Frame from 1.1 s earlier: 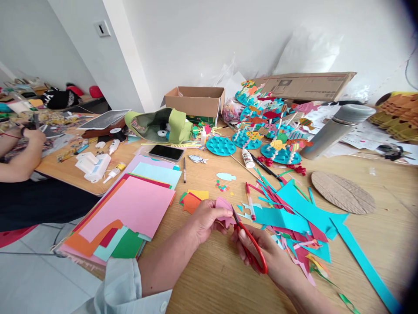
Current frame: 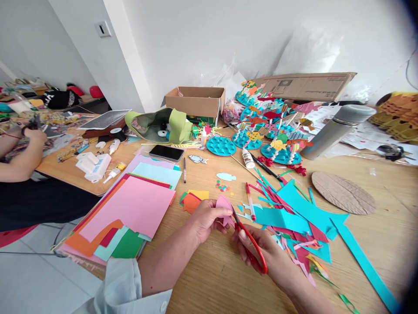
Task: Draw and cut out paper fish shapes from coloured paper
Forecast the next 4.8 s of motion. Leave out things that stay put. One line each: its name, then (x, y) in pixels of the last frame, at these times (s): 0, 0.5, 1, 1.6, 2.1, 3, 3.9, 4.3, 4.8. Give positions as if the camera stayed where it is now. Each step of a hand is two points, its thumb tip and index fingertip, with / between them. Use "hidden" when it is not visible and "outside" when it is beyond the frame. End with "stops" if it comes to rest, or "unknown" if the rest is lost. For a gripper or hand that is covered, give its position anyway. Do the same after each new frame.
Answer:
right hand: (237, 228)/(238, 249) (232, 232)/(240, 251) (234, 232)/(242, 252) (231, 233)/(241, 252) stops

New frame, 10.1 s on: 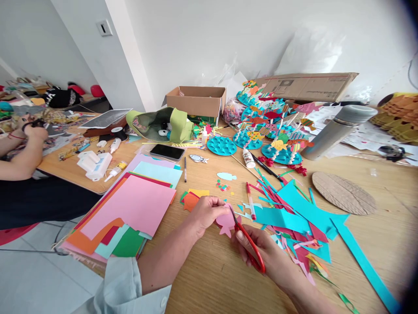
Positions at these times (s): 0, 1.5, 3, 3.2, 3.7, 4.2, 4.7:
right hand: (231, 232)/(239, 248) (232, 230)/(239, 247) (232, 230)/(242, 250) (230, 232)/(242, 250) (237, 230)/(238, 249) (240, 228)/(237, 249) (238, 231)/(237, 249)

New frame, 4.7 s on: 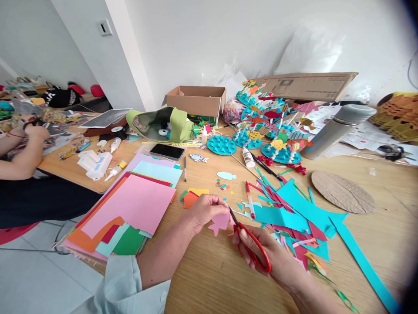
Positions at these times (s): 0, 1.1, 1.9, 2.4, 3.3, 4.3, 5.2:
red-handled scissors: (250, 240) (249, 241) (248, 241) (248, 241) (248, 241) (248, 241) (255, 230)
pink paper fish: (220, 221) (219, 221) (218, 221) (218, 219) (217, 218) (218, 216) (223, 208)
left hand: (231, 210)/(228, 212) (231, 211)/(228, 214) (232, 213)/(227, 215) (230, 211)/(227, 214) (231, 211)/(227, 214) (229, 210)/(228, 213) (223, 200)/(219, 198)
right hand: (237, 229)/(237, 247) (235, 230)/(240, 248) (235, 231)/(242, 250) (234, 232)/(242, 250) (232, 236)/(242, 251) (231, 235)/(242, 249) (242, 220)/(249, 234)

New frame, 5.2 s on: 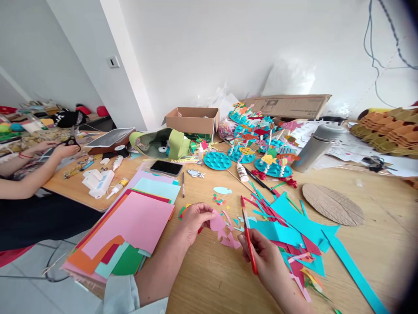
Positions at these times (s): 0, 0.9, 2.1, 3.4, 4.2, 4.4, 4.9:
red-handled scissors: (250, 244) (244, 246) (244, 245) (247, 244) (262, 232) (261, 233) (268, 247)
pink paper fish: (218, 223) hidden (220, 187) stops
small orange paper piece: hidden hidden (193, 219) (191, 220) (232, 226) (236, 235) (225, 217)
right hand: (236, 235)/(245, 249) (238, 235)/(245, 249) (236, 244)/(238, 249) (239, 243)/(242, 246) (238, 236)/(246, 231) (240, 236)/(248, 232) (246, 236)/(251, 237)

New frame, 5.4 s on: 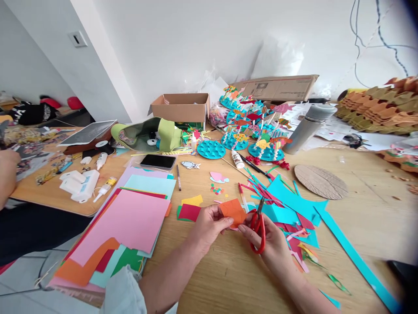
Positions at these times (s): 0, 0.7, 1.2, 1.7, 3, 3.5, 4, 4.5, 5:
red-handled scissors: (258, 227) (252, 224) (238, 233) (238, 248) (239, 245) (237, 245) (238, 243) (250, 214) (246, 226)
small orange paper piece: (233, 213) (233, 217) (207, 198) (205, 200) (195, 187) (199, 186) (200, 189) (221, 222) (226, 239)
red and white pen: (244, 198) (244, 198) (244, 198) (244, 198) (259, 221) (239, 234) (248, 234) (263, 211) (259, 241)
left hand: (237, 219)/(234, 216) (241, 225)/(238, 222) (210, 197)/(209, 198) (208, 204)/(208, 201) (196, 194)/(188, 181) (192, 190)/(184, 177) (192, 190)/(184, 176) (211, 217)/(214, 210) (212, 234)/(215, 236)
right hand: (239, 226)/(244, 222) (238, 230)/(243, 228) (236, 235)/(237, 236) (242, 244)/(238, 246) (262, 202)/(256, 199) (240, 258)/(238, 252) (254, 248)/(247, 250) (265, 227)/(260, 227) (261, 234)/(259, 220)

